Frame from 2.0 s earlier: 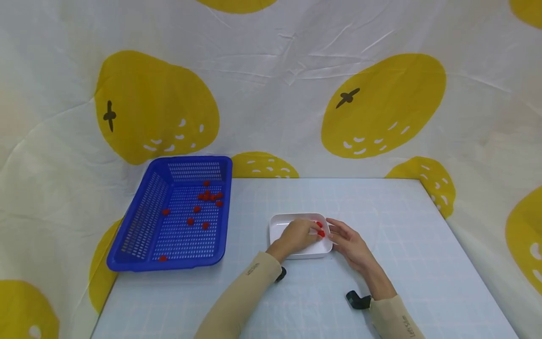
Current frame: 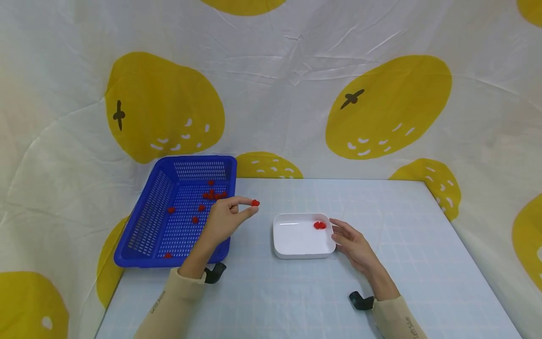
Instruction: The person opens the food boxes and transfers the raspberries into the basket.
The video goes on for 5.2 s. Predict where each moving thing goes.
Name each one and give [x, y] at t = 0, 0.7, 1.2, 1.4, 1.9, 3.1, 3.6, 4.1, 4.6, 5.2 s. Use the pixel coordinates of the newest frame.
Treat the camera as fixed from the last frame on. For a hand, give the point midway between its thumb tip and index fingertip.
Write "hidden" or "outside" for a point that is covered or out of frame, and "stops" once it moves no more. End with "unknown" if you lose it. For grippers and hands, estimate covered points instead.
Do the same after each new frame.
red raspberry: [255, 203] [190, 201] [179, 199] [177, 193] [218, 225] stops
red raspberry: [318, 225] [318, 225] [318, 225] [318, 225] [318, 225] [318, 225] [318, 225] [317, 225] [315, 224] [302, 210]
left hand: [254, 207] [187, 204] [177, 201] [175, 196] [173, 190] [293, 203] [318, 224] [318, 227] [315, 225] [300, 212]

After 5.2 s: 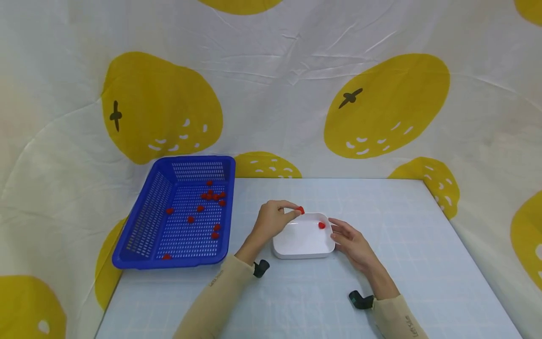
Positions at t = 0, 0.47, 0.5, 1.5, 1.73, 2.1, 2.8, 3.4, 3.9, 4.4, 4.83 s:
red raspberry: [301, 210] [280, 195] [278, 194] [200, 183] [192, 183] [216, 204] stops
left hand: [299, 212] [276, 195] [274, 194] [195, 184] [187, 183] [185, 182] [243, 182] [303, 193] [320, 219] [324, 227] [322, 227]

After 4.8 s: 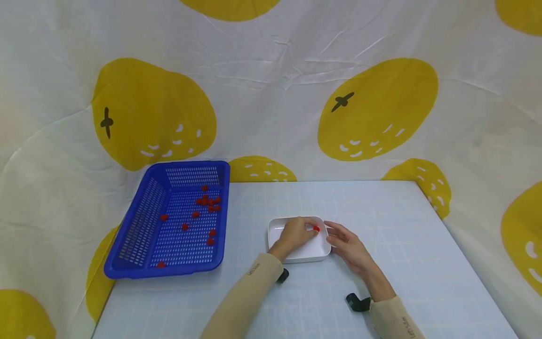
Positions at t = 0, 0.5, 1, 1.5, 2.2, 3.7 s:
red raspberry: [316, 229] [314, 223] [311, 211] [296, 202] [255, 194] [176, 241]
left hand: [318, 230] [315, 226] [312, 214] [297, 205] [254, 196] [172, 196]

